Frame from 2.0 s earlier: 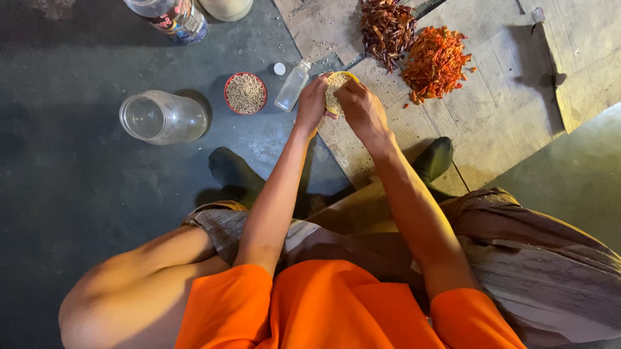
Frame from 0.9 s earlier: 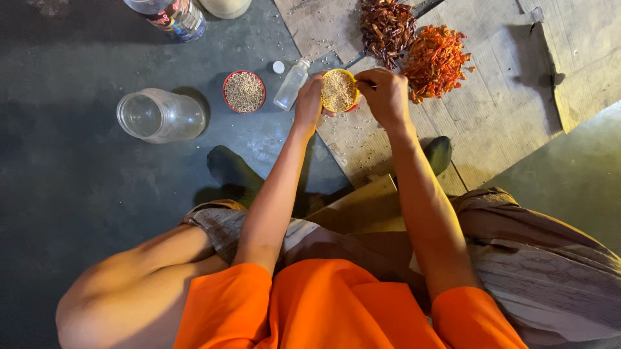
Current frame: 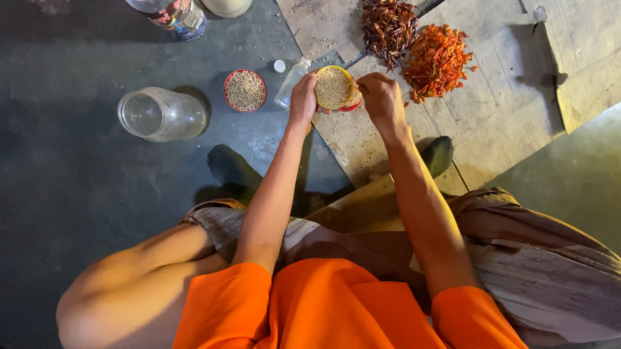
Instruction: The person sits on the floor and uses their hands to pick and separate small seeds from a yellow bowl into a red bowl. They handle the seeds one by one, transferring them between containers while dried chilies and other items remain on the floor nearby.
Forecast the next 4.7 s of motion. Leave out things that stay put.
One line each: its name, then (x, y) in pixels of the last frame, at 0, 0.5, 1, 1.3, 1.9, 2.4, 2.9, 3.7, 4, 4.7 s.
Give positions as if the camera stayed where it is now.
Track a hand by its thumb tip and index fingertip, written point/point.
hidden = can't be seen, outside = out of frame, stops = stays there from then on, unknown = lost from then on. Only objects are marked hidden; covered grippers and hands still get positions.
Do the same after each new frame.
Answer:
left hand: (311, 75)/(324, 71) (311, 75)/(325, 73) (311, 75)/(323, 73) (311, 75)/(324, 73) (315, 77)/(328, 71) (324, 80)/(334, 74) (324, 79)/(336, 75) (326, 82)/(338, 77) (327, 81)/(338, 78) (313, 78)/(326, 73)
right hand: (360, 85)/(358, 80) (361, 90)/(356, 83) (359, 90)/(356, 83) (363, 87)/(354, 82) (345, 98)/(342, 81) (336, 105)/(331, 82) (346, 97)/(340, 97) (344, 97)/(339, 91) (344, 93)/(339, 89) (364, 88)/(361, 79)

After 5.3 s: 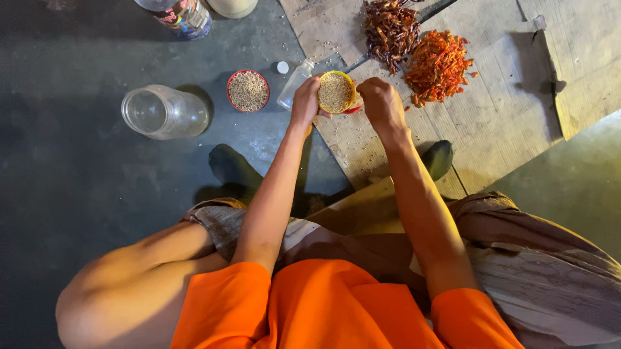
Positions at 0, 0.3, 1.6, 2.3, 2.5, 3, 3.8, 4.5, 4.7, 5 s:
left hand: (316, 80)/(328, 76) (315, 79)/(328, 77) (320, 78)/(332, 73) (329, 81)/(341, 77) (330, 82)/(341, 78) (329, 82)/(340, 77) (315, 79)/(328, 73) stops
right hand: (364, 92)/(358, 89) (364, 92)/(359, 90) (347, 103)/(343, 86) (348, 104)/(340, 85) (348, 100)/(339, 98) (350, 93)/(345, 89) (363, 93)/(362, 86) (364, 94)/(357, 89) (364, 93)/(359, 90) (363, 89)/(360, 87)

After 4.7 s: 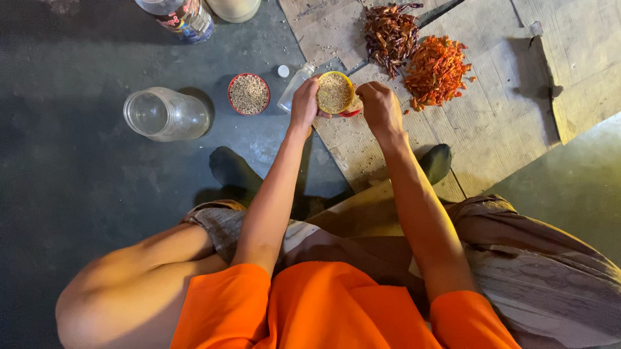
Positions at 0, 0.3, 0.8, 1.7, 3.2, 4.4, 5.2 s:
left hand: (314, 80)/(325, 76) (314, 80)/(326, 76) (320, 82)/(332, 77) (326, 82)/(337, 78) (329, 81)/(339, 76) (314, 80)/(325, 76) (314, 79)/(327, 76)
right hand: (363, 94)/(359, 91) (362, 91)/(359, 88) (346, 103)/(345, 84) (340, 108)/(334, 102) (345, 99)/(339, 96) (363, 92)/(363, 82) (363, 94)/(360, 88)

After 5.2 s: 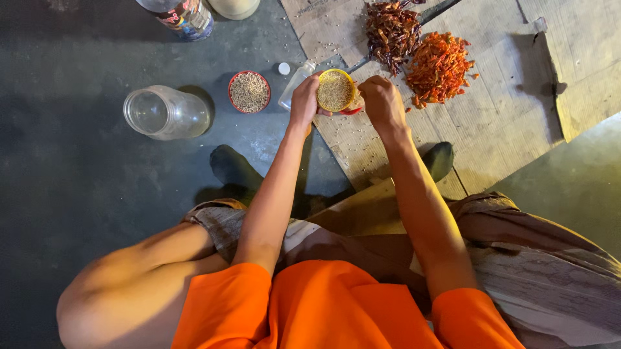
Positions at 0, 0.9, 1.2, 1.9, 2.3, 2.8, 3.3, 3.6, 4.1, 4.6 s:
left hand: (314, 78)/(327, 74) (316, 79)/(328, 75) (319, 81)/(330, 75) (328, 82)/(337, 76) (328, 82)/(338, 76) (331, 81)/(340, 76) (327, 81)/(337, 75) (316, 77)/(328, 70) stops
right hand: (363, 92)/(360, 87) (365, 89)/(358, 85) (358, 92)/(351, 84) (345, 108)/(334, 87) (348, 101)/(340, 100) (352, 95)/(346, 93) (357, 89)/(357, 80) (366, 88)/(366, 78) (362, 92)/(358, 89) (365, 92)/(358, 90)

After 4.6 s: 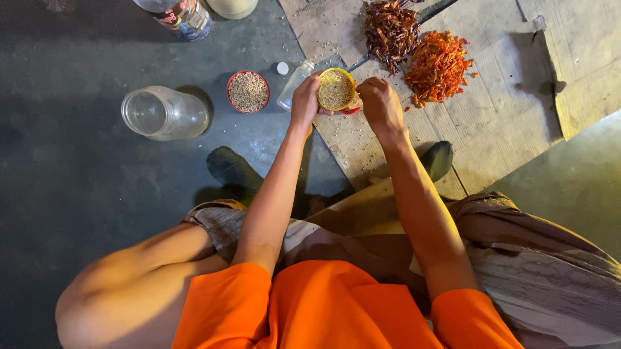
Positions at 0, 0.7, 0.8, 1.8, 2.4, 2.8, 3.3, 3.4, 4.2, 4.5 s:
left hand: (315, 79)/(325, 72) (314, 79)/(326, 74) (315, 78)/(326, 73) (324, 81)/(334, 74) (324, 81)/(333, 74) (325, 81)/(335, 75) (328, 83)/(337, 76) (328, 84)/(336, 77) (317, 80)/(326, 72) (308, 77)/(317, 71)
right hand: (365, 92)/(357, 90) (359, 95)/(359, 87) (360, 95)/(359, 87) (336, 102)/(335, 82) (343, 104)/(337, 87) (342, 104)/(330, 93) (346, 97)/(338, 94) (345, 96)/(339, 92) (359, 89)/(359, 79) (360, 90)/(360, 80)

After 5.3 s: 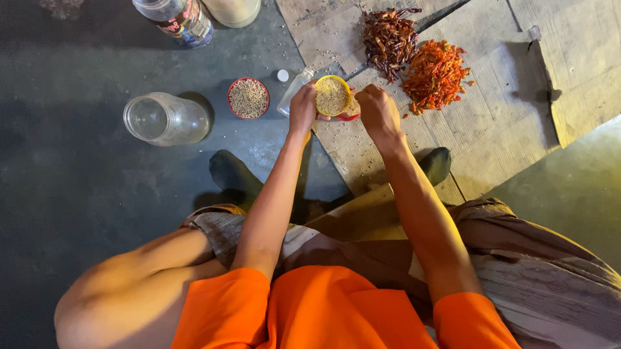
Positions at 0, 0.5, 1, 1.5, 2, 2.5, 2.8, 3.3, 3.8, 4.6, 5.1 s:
yellow bowl of seeds: (332, 96) (334, 99) (333, 98) (333, 97) (338, 99) (341, 98) stops
left hand: (312, 86)/(320, 80) (314, 88)/(323, 82) (314, 88)/(323, 82) (313, 87)/(322, 81) (324, 85)/(333, 79) (326, 85)/(334, 80) (326, 86)/(334, 79) (325, 86)/(332, 80) (327, 85)/(335, 81) stops
right hand: (364, 102)/(357, 96) (363, 100)/(357, 97) (358, 97)/(354, 95) (359, 93)/(353, 88) (339, 108)/(334, 88) (350, 100)/(337, 86) (343, 111)/(329, 106) (343, 111)/(336, 90) (345, 108)/(335, 104) (347, 102)/(343, 97) (348, 99)/(345, 93)

